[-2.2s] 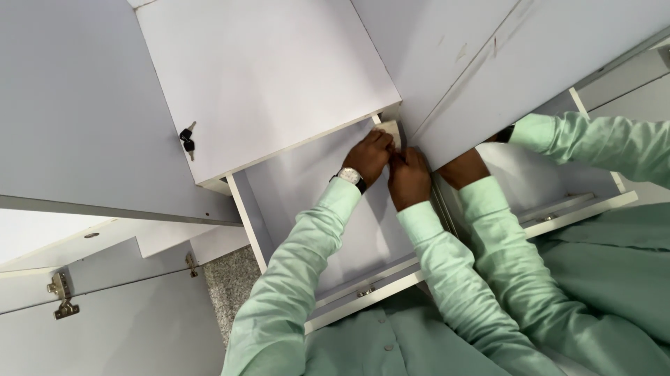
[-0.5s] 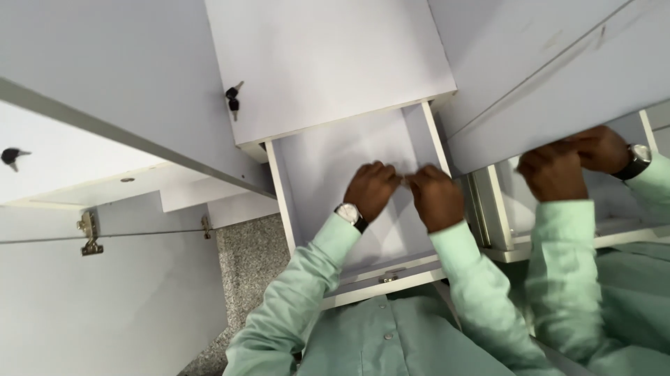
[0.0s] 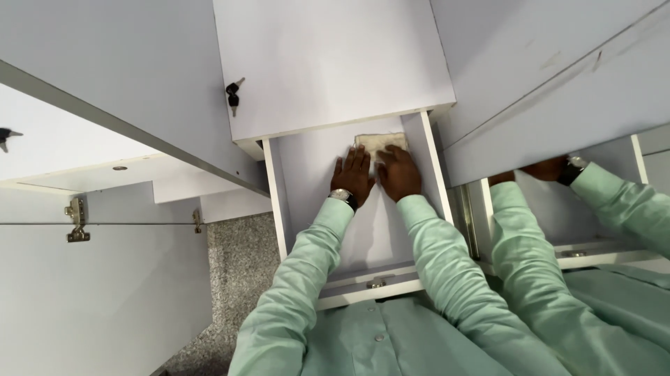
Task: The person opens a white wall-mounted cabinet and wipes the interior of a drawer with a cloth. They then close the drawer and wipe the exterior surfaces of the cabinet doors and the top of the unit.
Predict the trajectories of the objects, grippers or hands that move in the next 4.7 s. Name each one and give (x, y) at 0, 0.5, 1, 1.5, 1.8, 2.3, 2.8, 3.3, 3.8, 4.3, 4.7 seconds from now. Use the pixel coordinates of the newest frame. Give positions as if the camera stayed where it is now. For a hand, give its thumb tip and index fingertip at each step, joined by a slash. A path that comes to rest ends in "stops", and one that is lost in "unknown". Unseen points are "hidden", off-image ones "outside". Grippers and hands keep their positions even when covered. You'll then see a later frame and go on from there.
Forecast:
cream folded cloth: (380, 145) (379, 138) (360, 140) (292, 164) (287, 177) (307, 194) (388, 176) (382, 211) (325, 222) (329, 262) (344, 275)
left hand: (375, 177)/(368, 152) (381, 163)/(377, 142) (365, 173)/(357, 145) (319, 192)/(297, 174) (322, 211)/(297, 191) (333, 226)/(311, 207) (383, 209)/(386, 191) (364, 238)/(374, 222) (322, 251)/(312, 229) (323, 280)/(323, 276) (338, 299)/(335, 294)
right hand: (381, 164)/(378, 152) (383, 156)/(383, 140) (366, 158)/(363, 139) (296, 177)/(284, 162) (295, 191)/(277, 178) (323, 206)/(303, 195) (396, 192)/(395, 173) (408, 235)/(392, 214) (342, 248)/(328, 233) (345, 273)/(331, 268) (349, 293)/(338, 294)

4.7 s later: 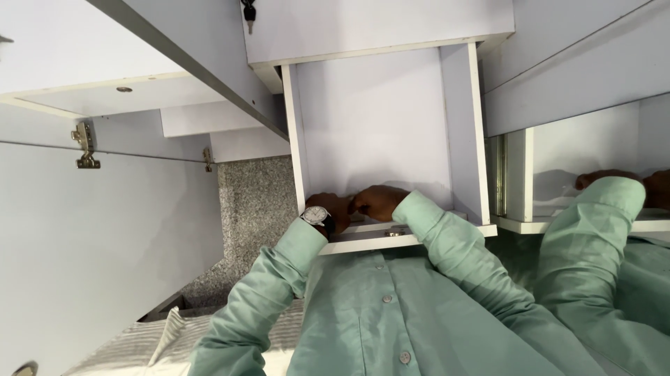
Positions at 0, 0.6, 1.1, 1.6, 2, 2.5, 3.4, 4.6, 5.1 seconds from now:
cream folded cloth: (359, 193) (382, 213) (361, 225) (338, 238) (357, 236) (424, 228) (353, 226) (351, 228) (346, 190)
white drawer with lock: (385, 143) (385, 143) (385, 143) (385, 143) (385, 143) (385, 143) (385, 143) (366, 128) (366, 112)
left hand: (352, 213)/(349, 210) (370, 229)/(378, 228) (402, 228)/(402, 229) (328, 234)/(327, 229) (340, 239)/(338, 232) (433, 229)/(422, 223) (343, 227)/(337, 225) (337, 238)/(338, 228) (332, 199)/(334, 186)
right hand: (363, 210)/(352, 211) (387, 215)/(395, 219) (407, 218)/(414, 222) (346, 235)/(345, 232) (381, 233)/(371, 231) (436, 225)/(431, 221) (361, 233)/(354, 221) (359, 236)/(355, 223) (354, 197)/(348, 185)

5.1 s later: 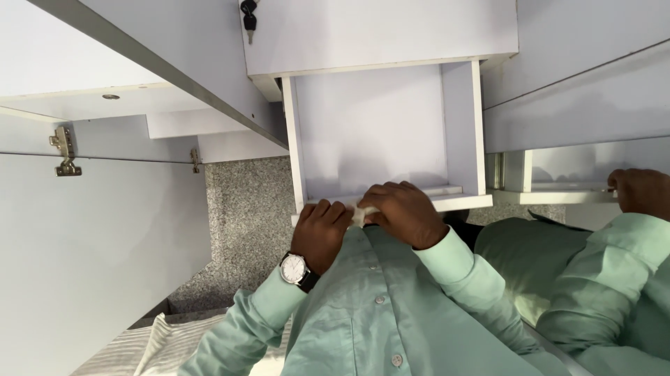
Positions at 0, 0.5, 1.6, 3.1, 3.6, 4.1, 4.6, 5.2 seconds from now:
cream folded cloth: (360, 215) (341, 132) (340, 76) (338, 31) (330, 36) (423, 34) (412, 45) (292, 136)
white drawer with lock: (385, 138) (384, 106) (381, 67) (363, 68) stops
left hand: (346, 225)/(349, 212) (343, 153)/(343, 140) (332, 96)/(335, 86) (326, 81)/(307, 45) (325, 69)/(312, 42) (398, 65)/(412, 49) (397, 75)/(402, 59) (275, 158)/(278, 151)
right hand: (368, 224)/(363, 211) (362, 147)/(357, 136) (361, 86)/(353, 79) (408, 73)/(417, 37) (345, 82)/(351, 33) (439, 51)/(447, 41) (431, 54)/(436, 48) (297, 120)/(294, 114)

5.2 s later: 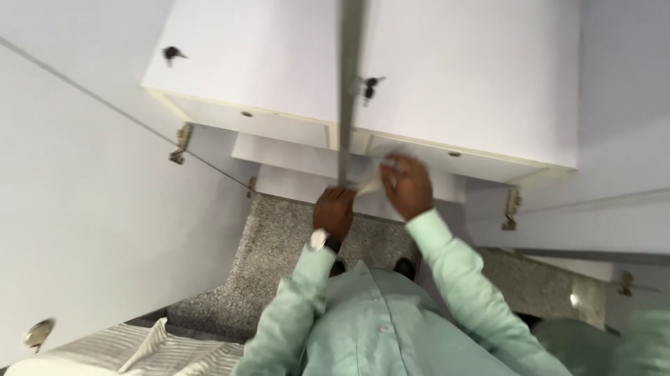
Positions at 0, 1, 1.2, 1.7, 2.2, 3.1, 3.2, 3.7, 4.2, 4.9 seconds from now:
cream folded cloth: (370, 185) (342, 174) (374, 144) (476, 124) (536, 74) (409, 93) (417, 109) (377, 173) (369, 140) (367, 191)
bunch of black-headed keys: (173, 54) (173, 54) (173, 54) (173, 54) (173, 54) (173, 54) (173, 54) (173, 54) (352, 135) (358, 92)
left hand: (349, 198)/(353, 193) (315, 187)/(318, 179) (345, 172)/(360, 153) (449, 145)/(464, 129) (517, 95)/(527, 76) (410, 129)/(402, 103) (412, 148)/(409, 121) (374, 218)/(368, 187) (374, 169)/(360, 150) (374, 242)/(362, 208)
right hand: (381, 174)/(381, 168) (358, 190)/(348, 173) (412, 166)/(400, 142) (483, 142)/(484, 125) (539, 96)/(541, 73) (416, 113)/(412, 92) (422, 132)/(420, 110) (382, 207)/(380, 182) (372, 166)/(367, 144) (377, 222)/(368, 196)

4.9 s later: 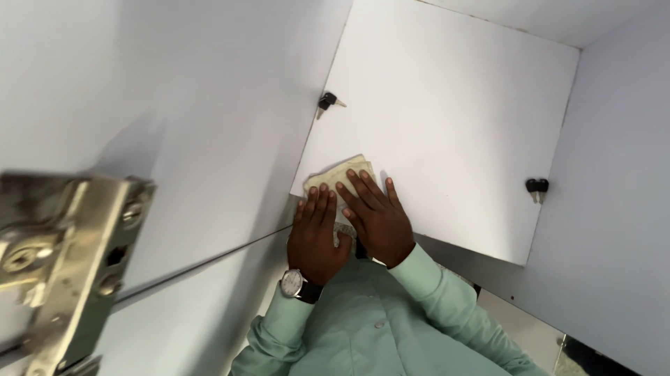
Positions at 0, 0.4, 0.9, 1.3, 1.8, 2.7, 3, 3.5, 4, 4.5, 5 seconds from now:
cream folded cloth: (339, 176) (466, 178) (538, 197) (581, 159) (518, 195) (320, 130) (390, 120) (522, 167) (566, 146) (488, 99) (393, 109)
bunch of black-headed keys: (537, 188) (537, 188) (537, 188) (589, 150) (577, 87) stops
left hand: (340, 230)/(331, 194) (443, 217)/(453, 182) (497, 230)/(516, 197) (542, 188)/(561, 159) (484, 226)/(499, 194) (322, 148)/(324, 137) (380, 136)/(386, 132) (508, 187)/(517, 177) (540, 158)/(547, 148) (469, 118)/(477, 105) (381, 137)/(384, 120)
right hand: (345, 211)/(339, 183) (452, 214)/(465, 185) (527, 217)/(544, 204) (563, 175)/(591, 165) (502, 211)/(524, 200) (338, 151)/(335, 140) (397, 146)/(393, 136) (521, 197)/(534, 185) (556, 168)/(570, 149) (480, 119)/(494, 97) (386, 135)/(394, 109)

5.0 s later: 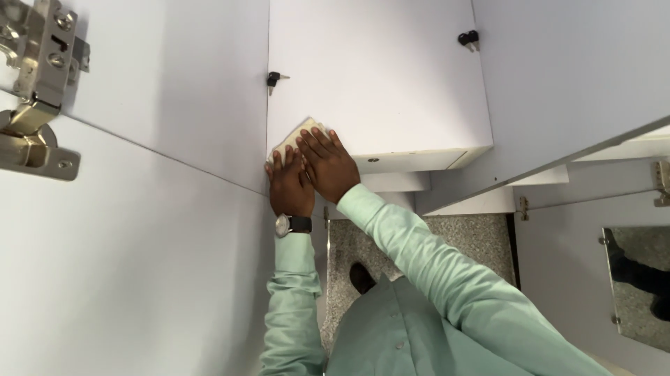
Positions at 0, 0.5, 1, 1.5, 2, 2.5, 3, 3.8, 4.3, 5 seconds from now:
cream folded cloth: (299, 138) (415, 139) (423, 146) (301, 159) (285, 177) (316, 172) (335, 189) (417, 182) (412, 178) (460, 167)
left hand: (303, 166)/(300, 150) (402, 171)/(415, 149) (406, 178)/(420, 152) (313, 187)/(300, 160) (305, 203)/(287, 177) (324, 201)/(313, 175) (338, 220)/(336, 192) (385, 220)/(415, 190) (387, 209)/(414, 182) (436, 209)/(450, 174)
right hand: (303, 162)/(298, 138) (421, 162)/(425, 139) (413, 180)/(432, 150) (318, 189)/(312, 162) (311, 207)/(300, 179) (331, 205)/(332, 170) (351, 219)/(351, 187) (420, 207)/(442, 182) (413, 198)/(435, 176) (470, 201)/(485, 167)

